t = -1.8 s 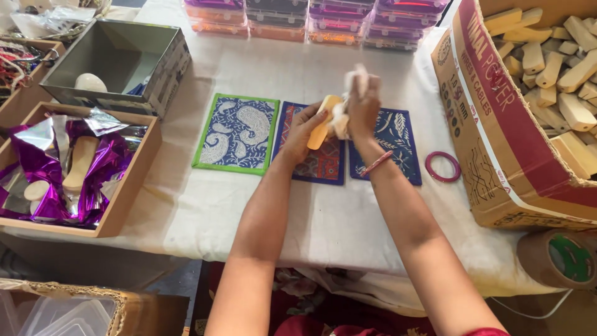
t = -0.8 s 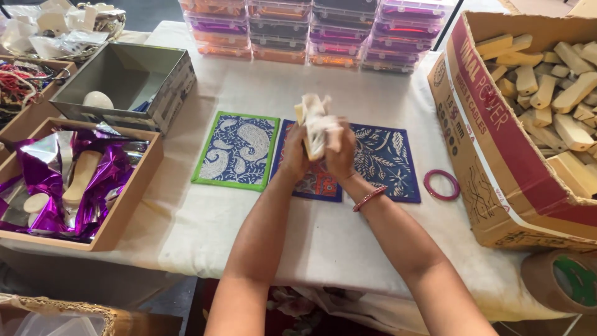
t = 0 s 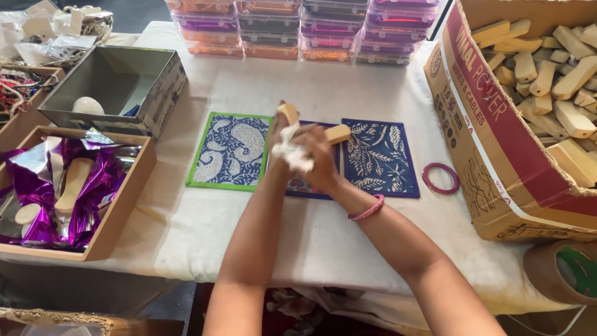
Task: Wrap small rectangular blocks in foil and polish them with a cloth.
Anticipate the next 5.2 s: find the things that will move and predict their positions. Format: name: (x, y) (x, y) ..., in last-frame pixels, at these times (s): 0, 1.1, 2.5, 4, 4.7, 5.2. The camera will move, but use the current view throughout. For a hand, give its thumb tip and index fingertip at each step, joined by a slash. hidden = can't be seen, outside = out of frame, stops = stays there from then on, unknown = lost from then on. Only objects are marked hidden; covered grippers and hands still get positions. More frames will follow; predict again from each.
white polishing cloth: (293, 151) (318, 125) (304, 116) (325, 112) (303, 124) (326, 116)
small pale wooden block: (289, 121) (309, 147) hidden (310, 141) (300, 140) (314, 142)
left hand: (281, 112)/(289, 103) (302, 116)/(314, 110) (301, 117)/(302, 102) (309, 120)/(314, 111) (295, 116)/(304, 109) (310, 123)/(314, 112)
right hand: (291, 154)/(297, 141) (311, 135)/(316, 121) (305, 148)/(299, 125) (325, 133)/(323, 108) (311, 146)/(300, 130) (323, 132)/(319, 112)

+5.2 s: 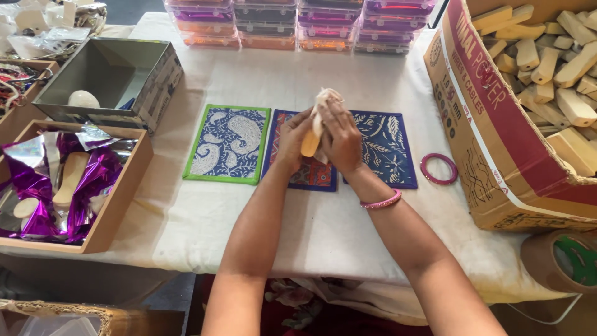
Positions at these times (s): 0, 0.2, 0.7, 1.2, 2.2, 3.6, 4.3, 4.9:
white polishing cloth: (324, 109) (300, 114) (342, 99) (329, 106) (320, 110) (331, 111) (348, 109) (357, 97)
small pale wooden block: (312, 136) (309, 133) (301, 122) (302, 120) (303, 121) (295, 121) (281, 134) (281, 134)
left hand: (307, 117)/(311, 106) (299, 112)/(300, 98) (300, 107)/(310, 113) (298, 107)/(311, 107) (305, 112)/(310, 103) (302, 121)/(295, 112) (329, 138)/(329, 112) (323, 118)/(329, 113)
right hand: (320, 126)/(316, 105) (308, 139)/(299, 128) (356, 110)/(364, 91) (329, 126)/(325, 107) (324, 128)/(323, 108) (331, 118)/(340, 102) (349, 108)/(351, 103) (355, 101)/(360, 89)

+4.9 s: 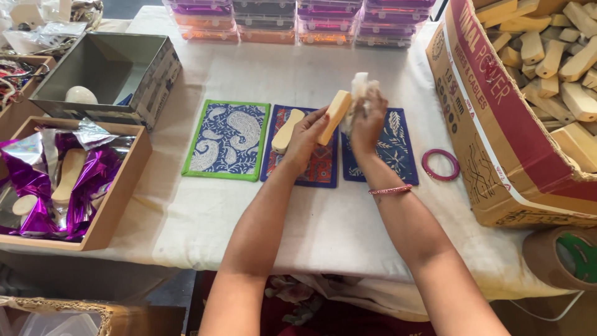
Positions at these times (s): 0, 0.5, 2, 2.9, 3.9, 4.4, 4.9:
white polishing cloth: (360, 93) (326, 105) (308, 114) (337, 99) (336, 97) (320, 95) (333, 96)
small pale wooden block: (333, 118) (308, 114) (306, 103) (327, 121) (319, 134) (307, 128) (315, 131)
left hand: (325, 115)/(331, 109) (308, 109)/(289, 88) (303, 104)/(308, 94) (330, 126)/(324, 109) (320, 112)/(326, 107) (299, 105)/(306, 91) (316, 109)/(317, 97)
right hand: (358, 97)/(363, 85) (324, 115)/(326, 106) (316, 126)/(318, 113) (341, 103)/(340, 99) (328, 111)/(331, 92) (318, 120)/(315, 103) (323, 113)/(325, 100)

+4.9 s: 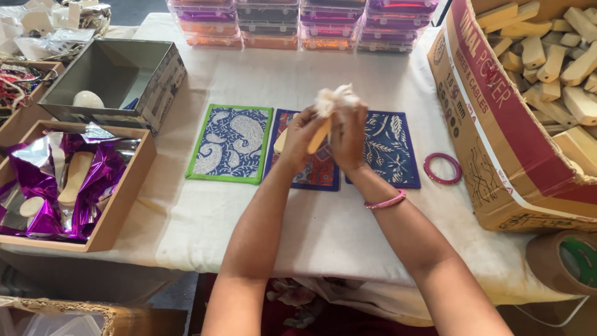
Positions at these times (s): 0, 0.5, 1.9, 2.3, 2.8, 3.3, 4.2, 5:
white polishing cloth: (337, 101) (340, 115) (327, 108) (323, 110) (338, 106) (337, 99) (317, 114) (318, 114)
small pale wooden block: (284, 139) (284, 139) (284, 139) (284, 139) (284, 139) (321, 130) (303, 141) (310, 130)
small pale wooden block: (319, 135) (317, 139) (316, 141) (317, 144) (323, 150) (311, 153) (308, 158) (307, 161)
left hand: (320, 114)/(321, 102) (320, 118)/(327, 105) (315, 114)/(324, 117) (317, 120)/(320, 110) (321, 126)/(317, 121) (315, 117)/(322, 115) (293, 104)/(318, 109) (290, 105)/(324, 113)
right hand: (327, 117)/(329, 105) (324, 127)/(334, 105) (323, 121)/(328, 106) (322, 125)/(326, 110) (338, 118)/(337, 104) (330, 118)/(333, 102) (310, 132)/(314, 125) (309, 133)/(310, 124)

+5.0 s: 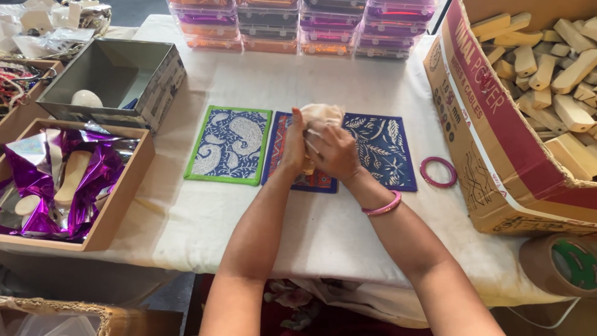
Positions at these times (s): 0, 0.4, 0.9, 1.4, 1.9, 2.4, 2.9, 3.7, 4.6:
white polishing cloth: (321, 118) (349, 109) (317, 109) (315, 112) (324, 103) (332, 114) (321, 131) (344, 115) (317, 120)
small pale wooden block: (317, 133) (322, 128) (313, 141) (311, 141) (315, 138) (322, 133) (311, 110) (286, 133) (274, 135)
small pale wooden block: (309, 163) (319, 163) (319, 163) (319, 163) (319, 163) (319, 163) (319, 163) (319, 163) (304, 124)
left hand: (293, 108)/(326, 117) (325, 124)/(316, 105) (316, 121)/(322, 115) (315, 121)/(321, 115) (315, 120)/(322, 121) (327, 130)/(326, 122) (311, 115)/(312, 103) (324, 134)/(313, 130) (281, 107)/(308, 101)
right hand: (311, 136)/(313, 127) (345, 115)/(350, 102) (324, 132)/(324, 112) (322, 134)/(321, 117) (323, 130)/(320, 118) (338, 115)/(341, 105) (321, 127)/(323, 117) (348, 114)/(357, 101) (319, 139)/(320, 118)

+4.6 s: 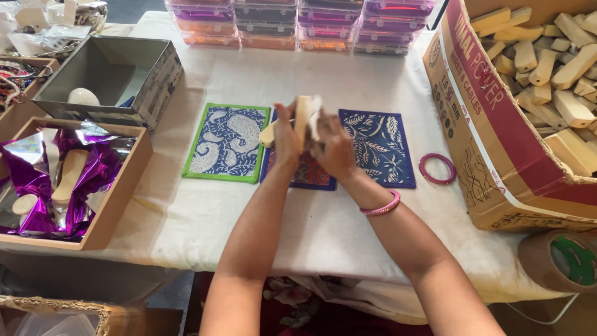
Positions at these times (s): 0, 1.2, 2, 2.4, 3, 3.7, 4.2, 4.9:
white polishing cloth: (315, 118) (323, 120) (330, 122) (310, 106) (302, 118) (310, 116) (302, 122) (303, 121)
small pale wooden block: (272, 133) (305, 125) (312, 126) (300, 145) (295, 141) (290, 136) hidden hidden
small pale wooden block: (302, 121) (310, 133) (310, 134) (306, 148) (303, 145) (298, 143) hidden hidden
left hand: (279, 105)/(305, 99) (313, 136)/(296, 117) (311, 141)/(308, 123) (298, 118)/(308, 112) (287, 107)/(302, 104) (303, 152)/(275, 98) (302, 152)/(279, 97) (300, 151)/(282, 97)
right hand: (317, 137)/(318, 115) (328, 124)/(329, 108) (334, 119)/(340, 104) (303, 131)/(315, 102) (312, 139)/(309, 121) (315, 133)/(307, 120) (314, 136)/(306, 126) (311, 135)/(306, 127)

